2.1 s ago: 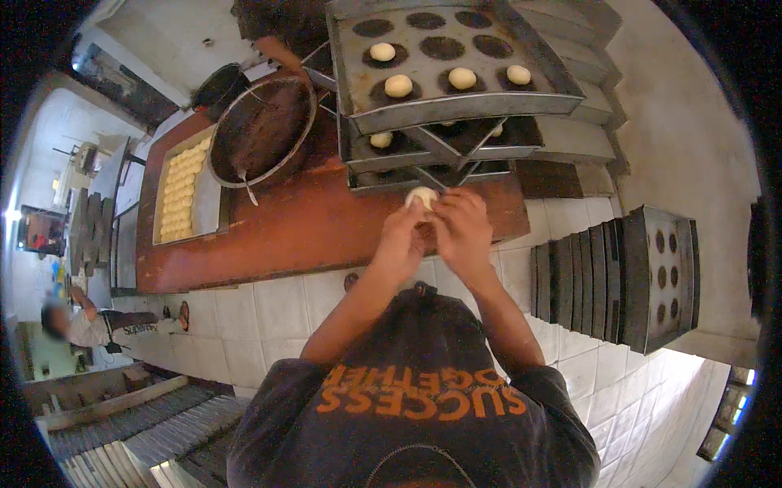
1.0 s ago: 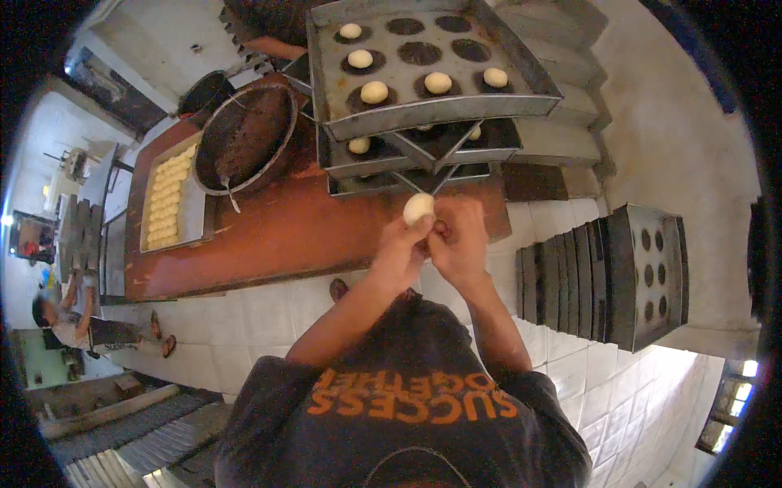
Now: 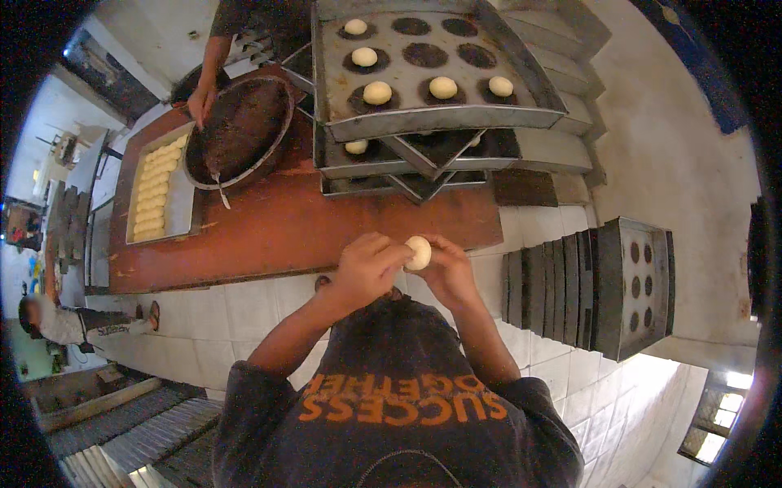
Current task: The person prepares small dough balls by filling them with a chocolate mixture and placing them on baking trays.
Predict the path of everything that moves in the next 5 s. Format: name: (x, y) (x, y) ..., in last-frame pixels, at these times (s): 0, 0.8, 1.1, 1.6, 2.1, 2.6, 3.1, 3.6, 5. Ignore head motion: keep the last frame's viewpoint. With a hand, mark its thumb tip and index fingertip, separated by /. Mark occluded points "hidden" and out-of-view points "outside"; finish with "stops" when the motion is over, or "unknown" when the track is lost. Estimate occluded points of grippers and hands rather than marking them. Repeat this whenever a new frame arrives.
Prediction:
pale yellow dough ball: (418, 253) (456, 60) (423, 51) stops
pale yellow dough ball: hidden hidden hidden hidden (178, 168) (213, 253) (245, 251) (221, 190) (281, 198)
metal spoon: (221, 189) (221, 189) (221, 189) (221, 189) (221, 189) (255, 155) (267, 143) (217, 179) (221, 179)
left hand: (398, 265)/(403, 253) (315, 271)/(301, 256) (277, 289)/(267, 277) (174, 227)/(170, 224) (185, 169)/(184, 171) (209, 257)/(210, 244) (249, 259)/(246, 254) (211, 190)/(221, 185) (287, 193)/(288, 186)
right hand: (430, 247)/(419, 238) (453, 69)/(456, 43) (435, 33)/(431, 22) (306, 109)/(308, 98) (243, 214)/(253, 200) (280, 156)/(280, 144) (284, 142)/(286, 141) (239, 179)/(234, 175) (284, 208)/(286, 194)

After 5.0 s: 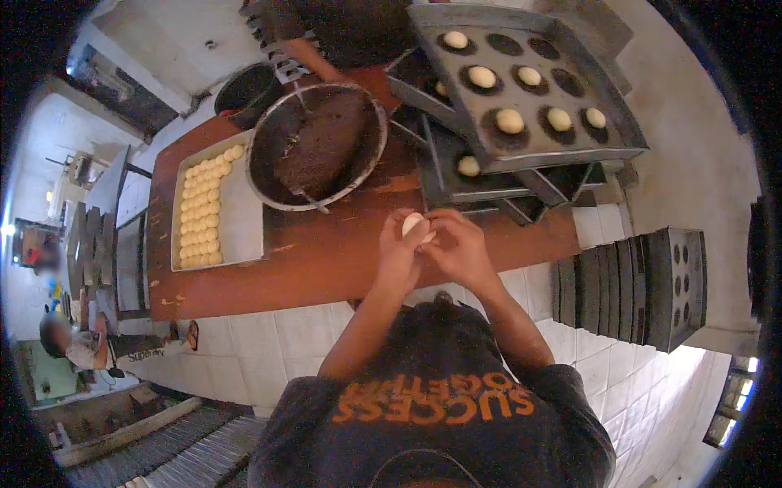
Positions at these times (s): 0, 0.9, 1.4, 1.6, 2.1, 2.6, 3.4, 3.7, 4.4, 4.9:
pale yellow dough ball: (417, 228) (488, 241) (500, 247) (497, 243) (503, 248) (551, 282) (560, 283) (543, 263) (572, 82) (572, 82)
left hand: (422, 222)/(417, 213) (498, 239)/(500, 239) (510, 256)/(505, 242) (505, 242)/(506, 236) (506, 252)/(504, 247) (535, 280)/(547, 251) (552, 290)/(563, 284) (520, 266)/(515, 243) (385, 284)/(384, 280) (243, 233)/(241, 230)
right hand: (425, 240)/(428, 225) (506, 251)/(510, 243) (510, 262)/(514, 251) (510, 259)/(514, 250) (515, 268)/(521, 261) (567, 271)/(573, 252) (574, 274)/(556, 266) (558, 256)/(542, 248) (573, 72)/(576, 68) (483, 143)/(481, 125)

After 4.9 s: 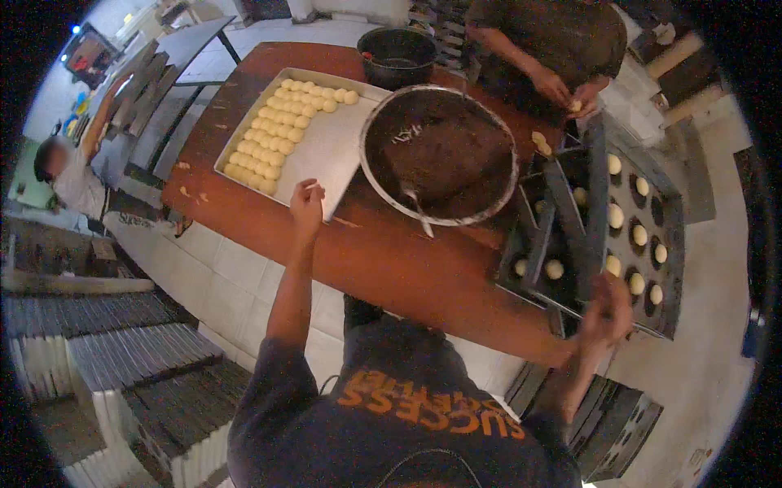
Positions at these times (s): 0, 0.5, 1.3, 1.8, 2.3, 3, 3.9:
pale yellow dough ball: hidden (322, 109) (356, 252) (370, 255) (372, 211) (382, 225) (480, 340)
metal spoon: (420, 213) (420, 213) (477, 196) (456, 221) (433, 221) (436, 210) (436, 210)
left hand: (319, 189)/(318, 183) (330, 116)/(326, 107) (351, 265)/(352, 252) (369, 247)/(369, 246) (352, 207)/(365, 202) (363, 225)/(391, 220) (488, 337)/(491, 330)
right hand: (600, 284)/(609, 273) (433, 248)/(448, 235) (482, 200)/(484, 199) (469, 230)/(467, 231) (442, 240)/(438, 228) (389, 242)/(392, 228) (486, 355)/(493, 352)

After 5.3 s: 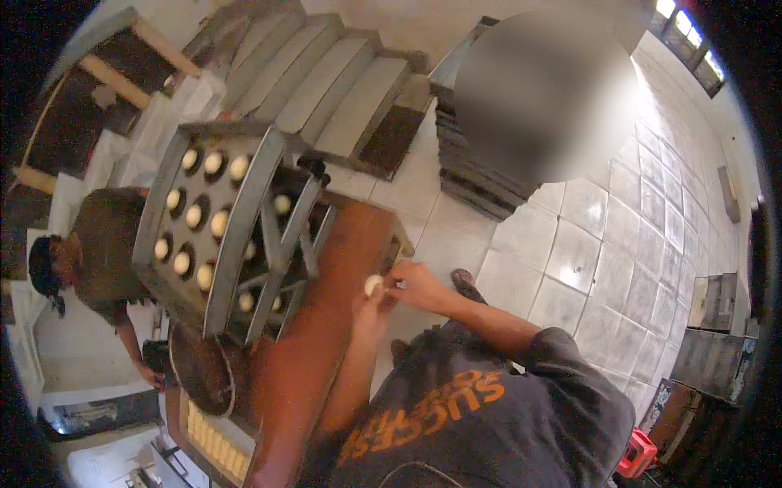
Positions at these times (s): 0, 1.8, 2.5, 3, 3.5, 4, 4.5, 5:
pale yellow dough ball: (374, 285) (294, 440) (277, 428) (275, 421) (287, 399) (285, 367) (353, 310) (367, 286)
metal baking tray with nine dark circles: hidden (159, 241) (171, 223) stops
left hand: (379, 286)/(383, 279) (293, 438)/(295, 430) (279, 435)/(279, 425) (270, 428)/(270, 418) (287, 403)/(289, 394) (294, 372)/(278, 365) (352, 333)/(345, 322) (373, 302)/(364, 296)
right hand: (393, 292)/(390, 281) (192, 325)/(186, 312) (286, 435)/(276, 434) (281, 428)/(272, 427) (297, 403)/(287, 403) (299, 376)/(287, 370) (350, 287)/(341, 295) (368, 265)/(353, 273)

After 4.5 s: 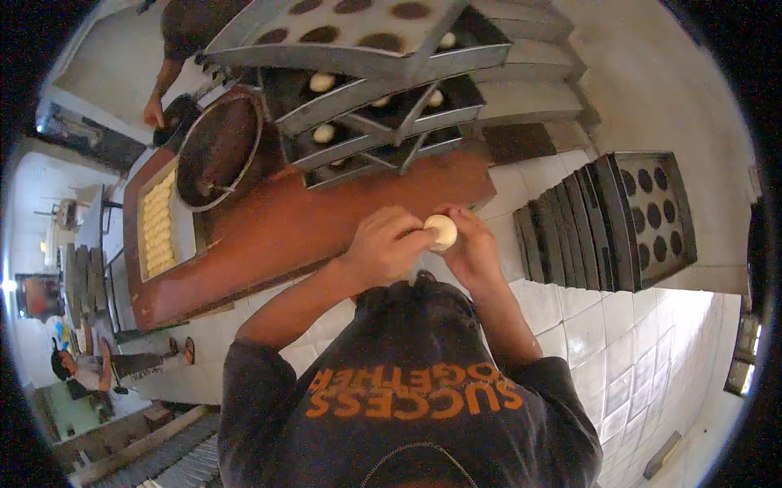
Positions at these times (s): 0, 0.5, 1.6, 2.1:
pale yellow dough ball: (440, 232) (470, 226) (375, 39) (375, 39)
left hand: (424, 248)/(434, 235) (464, 242)/(466, 231) (314, 272)/(308, 264) (193, 243)/(193, 239)
right hand: (457, 213)/(442, 210) (488, 213)/(467, 205) (402, 21)/(393, 14) (277, 98)/(276, 89)

